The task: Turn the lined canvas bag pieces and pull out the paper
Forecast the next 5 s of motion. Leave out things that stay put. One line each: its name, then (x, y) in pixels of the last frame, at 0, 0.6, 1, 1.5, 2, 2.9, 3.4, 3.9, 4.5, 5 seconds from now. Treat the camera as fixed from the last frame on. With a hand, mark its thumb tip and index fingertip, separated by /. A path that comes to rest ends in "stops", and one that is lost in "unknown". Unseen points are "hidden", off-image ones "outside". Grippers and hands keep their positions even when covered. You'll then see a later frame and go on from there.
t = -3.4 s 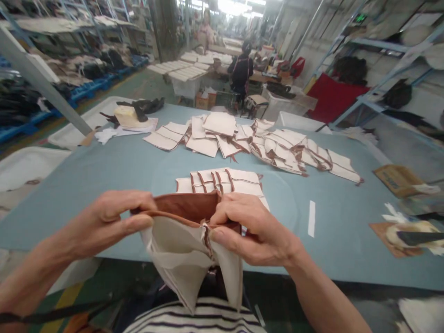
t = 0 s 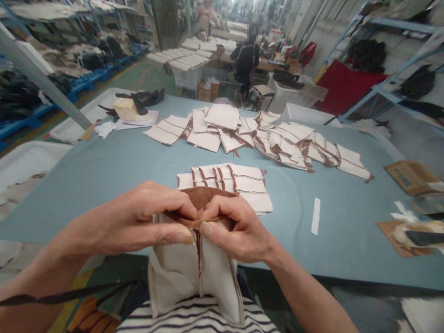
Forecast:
cream canvas bag with brown lining: (196, 256) (201, 244) (219, 256) (212, 262) (210, 266) (201, 259) (199, 257) (194, 259) (195, 264) (199, 273)
left hand: (198, 225)/(185, 233) (176, 205)/(165, 223) (218, 237)/(197, 224) (203, 217)/(199, 230) (184, 228)/(194, 235) (199, 224)/(177, 242) (195, 240)/(171, 249) (199, 236)/(173, 258) (195, 229)/(189, 248) (202, 241)/(180, 258)
right hand: (199, 228)/(208, 233) (231, 210)/(236, 217) (208, 221)/(216, 229) (211, 221)/(218, 229) (203, 235)/(204, 234) (206, 227)/(205, 231) (206, 240)/(203, 248) (196, 230)/(204, 239) (202, 227)/(209, 237) (193, 247)/(204, 254)

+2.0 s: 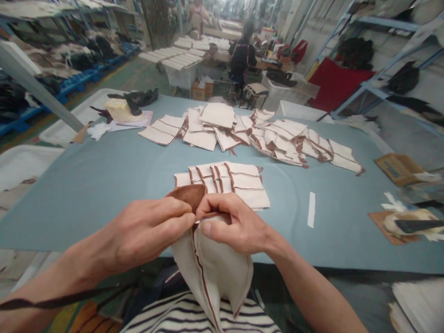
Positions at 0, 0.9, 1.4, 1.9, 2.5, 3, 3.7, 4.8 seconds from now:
cream canvas bag with brown lining: (210, 259) (201, 253) (198, 251) (194, 253) (195, 258) (199, 266) (184, 264) (213, 271)
left hand: (183, 224)/(193, 230) (197, 219)/(176, 237) (194, 234)/(170, 244) (198, 230)/(174, 253) (194, 225)/(189, 243) (201, 235)/(180, 253) (144, 223)/(152, 227) (197, 230)/(183, 244)
right hand: (202, 230)/(203, 229) (205, 222)/(204, 226) (205, 234)/(202, 242) (195, 224)/(203, 234) (201, 222)/(208, 232) (193, 241)/(204, 248) (209, 237)/(230, 241) (205, 234)/(213, 242)

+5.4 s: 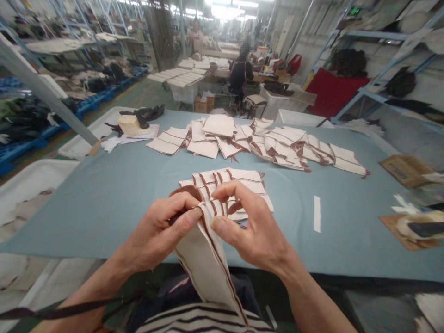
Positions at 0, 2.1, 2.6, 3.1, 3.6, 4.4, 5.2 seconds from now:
cream canvas bag with brown lining: (205, 254) hidden hidden (249, 194) (203, 202) (191, 207) (193, 214)
white paper strip: (317, 214) (314, 214) (314, 214) (276, 182) (212, 193) (208, 207) (212, 222)
right hand: (204, 217)/(211, 203) (321, 201)/(325, 203) (312, 191)/(315, 192) (289, 178)/(287, 181) (219, 184)/(220, 185) (199, 192)/(204, 197) (218, 202)/(210, 210)

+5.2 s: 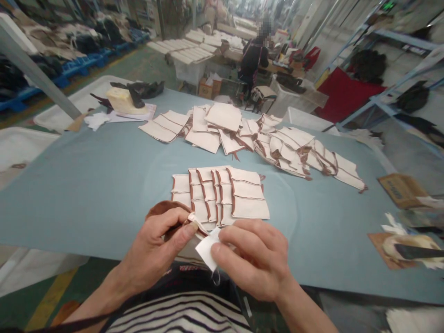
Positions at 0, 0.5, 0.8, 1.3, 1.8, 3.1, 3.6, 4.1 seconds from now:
cream canvas bag with brown lining: (186, 242) (178, 247) (178, 250) (175, 253) (180, 249) (172, 258) (173, 256) (177, 251)
white paper strip: (208, 250) (208, 260) (207, 258) (205, 263) (208, 260) (204, 266) (205, 264) (206, 255)
left hand: (194, 223)/(193, 239) (184, 228)/(190, 239) (181, 225)/(187, 240) (190, 223)/(181, 245) (187, 220)/(179, 241) (184, 231)/(179, 255) (186, 227)/(172, 249) (187, 221)/(172, 244)
right hand: (224, 246)/(210, 252) (203, 239)/(204, 252) (196, 233)/(202, 240) (192, 240)/(200, 247) (196, 240)/(204, 249) (188, 237)/(203, 248) (184, 238)/(203, 243) (191, 228)/(205, 237)

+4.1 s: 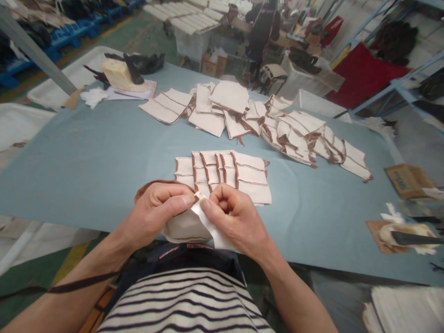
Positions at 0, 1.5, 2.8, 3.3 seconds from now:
cream canvas bag with brown lining: (185, 225) (185, 222) (203, 237) (208, 235)
white paper strip: (214, 229) (224, 257) (215, 278) (209, 267)
left hand: (194, 197)/(179, 219) (203, 220)/(212, 236) (193, 222)/(214, 226) (199, 222)/(216, 228)

